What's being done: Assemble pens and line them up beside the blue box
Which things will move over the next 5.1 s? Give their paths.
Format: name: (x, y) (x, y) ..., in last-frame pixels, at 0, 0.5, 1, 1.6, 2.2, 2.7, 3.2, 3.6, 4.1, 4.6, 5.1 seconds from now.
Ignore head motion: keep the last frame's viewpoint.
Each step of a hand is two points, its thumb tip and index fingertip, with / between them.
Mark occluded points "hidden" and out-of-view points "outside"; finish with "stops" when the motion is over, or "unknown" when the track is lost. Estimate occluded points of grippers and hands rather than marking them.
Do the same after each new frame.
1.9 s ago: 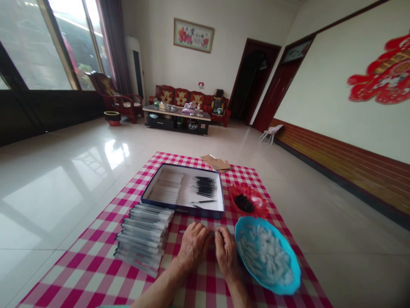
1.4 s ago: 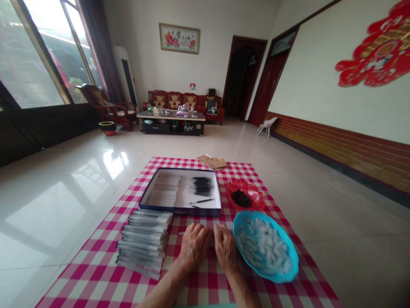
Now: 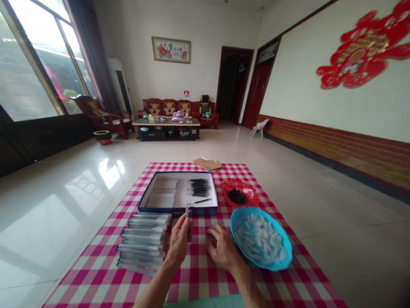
translucent pen: (187, 215) (200, 224) (203, 227) (204, 230) (203, 230) (203, 230) (202, 241) (139, 253) (144, 250) hidden hidden
translucent pen cap: hidden (213, 222) (213, 224) (212, 227) (211, 225) (210, 226) (211, 240) (153, 254) hidden hidden hidden
left hand: (190, 217)/(192, 212) (197, 232)/(202, 223) (199, 234)/(206, 225) (201, 235)/(208, 228) (201, 233)/(206, 231) (201, 233)/(206, 232) (199, 244)/(202, 244) (136, 263)/(143, 258) (133, 262)/(143, 253) (148, 233)/(155, 227) (170, 188)/(168, 185)
right hand: (211, 239)/(205, 236) (214, 225)/(211, 224) (216, 225)/(212, 222) (216, 226)/(211, 226) (214, 224)/(209, 219) (215, 222)/(212, 217) unknown

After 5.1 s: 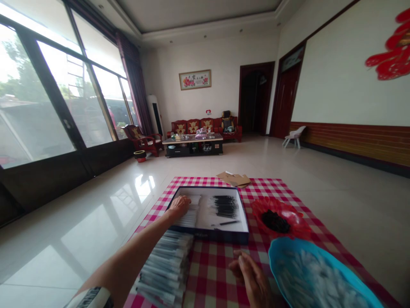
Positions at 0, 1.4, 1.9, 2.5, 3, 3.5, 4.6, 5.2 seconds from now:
translucent pen barrel: hidden hidden (224, 241) (209, 235) (209, 235) (210, 235) (223, 245) (233, 259)
black ink refill: (226, 223) (226, 223) (226, 223) (226, 223) (226, 223) hidden (250, 220) (264, 241)
left hand: (191, 205)/(190, 202) (195, 201)/(194, 197) (225, 243)/(226, 237) (211, 232)/(216, 235) (211, 231)/(217, 239) (211, 231)/(217, 239) (227, 243)/(230, 235) (240, 260)/(246, 254)
right hand: (241, 257)/(234, 256) (242, 256)/(234, 256) (238, 258)/(232, 255) (230, 229)/(228, 224) (223, 222)/(222, 230) (223, 220)/(219, 222) (247, 217)/(258, 200) (261, 244)/(280, 229)

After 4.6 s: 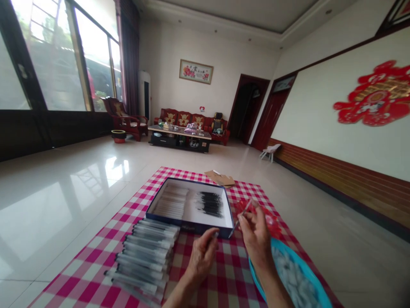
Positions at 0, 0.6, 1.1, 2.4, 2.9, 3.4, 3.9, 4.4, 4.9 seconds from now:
translucent pen barrel: (212, 240) (221, 252) (212, 246) (206, 244) stops
black ink refill: (240, 218) (248, 237) (230, 242) hidden hidden hidden hidden hidden hidden
small black pen end plug: hidden hidden hidden hidden (244, 214) (224, 242) (226, 245) stops
left hand: (217, 238)/(220, 231) (227, 254)/(233, 248) (220, 247)/(227, 240) (217, 244)/(222, 237) (217, 244)/(221, 236) (217, 245)/(220, 241) (220, 247)/(224, 244) (221, 246)/(225, 243) (222, 248)/(225, 250)
right hand: (242, 215)/(251, 202) (250, 241)/(265, 228) (242, 244)/(239, 241) (250, 217)/(250, 215) (247, 214)/(242, 211) (230, 244)/(226, 237) (231, 247)/(226, 241) (231, 248)/(225, 241) (230, 246)/(225, 248)

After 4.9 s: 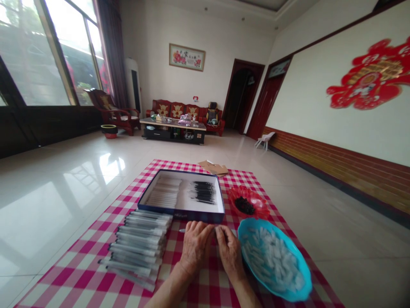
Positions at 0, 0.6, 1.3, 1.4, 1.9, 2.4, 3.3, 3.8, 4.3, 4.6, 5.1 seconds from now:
translucent pen barrel: (198, 230) (197, 229) (198, 230) (198, 229) (198, 230) (200, 229) (198, 222) (196, 219) (212, 228) (213, 228) (216, 231)
left hand: (212, 231)/(215, 232) (210, 231)/(213, 231) (210, 233)/(212, 236) (209, 232)/(212, 234) (210, 233)/(213, 234) (212, 234)/(216, 233) (202, 221)/(202, 218) (198, 218)/(203, 217) (212, 233)/(216, 223) (212, 233)/(216, 225) (215, 236)/(221, 228)
right hand: (219, 229)/(215, 230) (218, 229)/(214, 232) (218, 227)/(214, 235) (219, 227)/(215, 233) (218, 227)/(215, 236) (218, 227)/(215, 237) (219, 227)/(213, 239) (223, 230)/(215, 237) (252, 236)/(243, 232) (250, 236)/(244, 236) (240, 221)/(234, 219)

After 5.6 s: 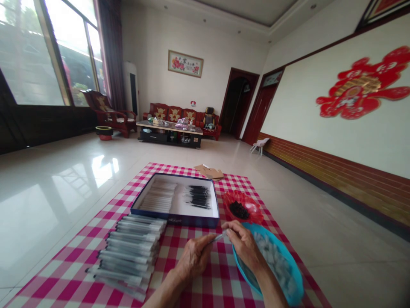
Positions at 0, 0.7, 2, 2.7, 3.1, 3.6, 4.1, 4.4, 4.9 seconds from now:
translucent pen barrel: (212, 240) (207, 239) (201, 226) (141, 225) hidden hidden hidden hidden hidden
translucent pen cap: (224, 234) (216, 229) (213, 220) (156, 225) hidden hidden hidden hidden hidden
left hand: (209, 245)/(217, 238) (210, 239)/(213, 247) (198, 231)/(202, 228) (137, 223)/(145, 216) (143, 241)/(148, 221) (144, 238)/(150, 221) (145, 233)/(152, 218) (164, 194)/(164, 195) (173, 191)/(173, 186)
right hand: (227, 229)/(221, 228) (219, 224)/(216, 220) unknown

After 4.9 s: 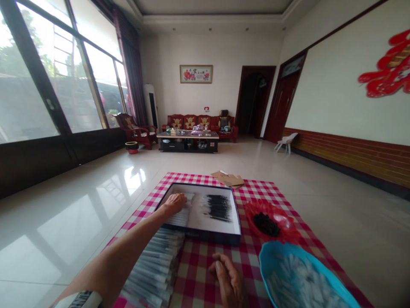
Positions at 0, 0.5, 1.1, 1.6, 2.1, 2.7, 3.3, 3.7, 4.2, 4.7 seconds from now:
translucent pen barrel: hidden (201, 220) (204, 228) (204, 227) (212, 229) (233, 251) (228, 247) (226, 243) stops
black ink refill: hidden hidden hidden hidden (226, 210) (260, 236) (242, 239) (231, 238) hidden hidden
left hand: (189, 201)/(189, 196) (200, 215)/(205, 218) (203, 229)/(207, 225) (203, 228)/(206, 225) (212, 238)/(214, 223) (233, 256)/(239, 245) (230, 250)/(232, 242) (224, 249)/(229, 237) stops
right hand: (219, 261)/(212, 258) (222, 250)/(218, 242) (212, 215)/(208, 218) (205, 214)/(208, 211) (225, 200)/(226, 196) (267, 232)/(278, 220) (250, 236)/(250, 230) (234, 240)/(231, 239) (265, 227)/(258, 222) (261, 214)/(264, 209)

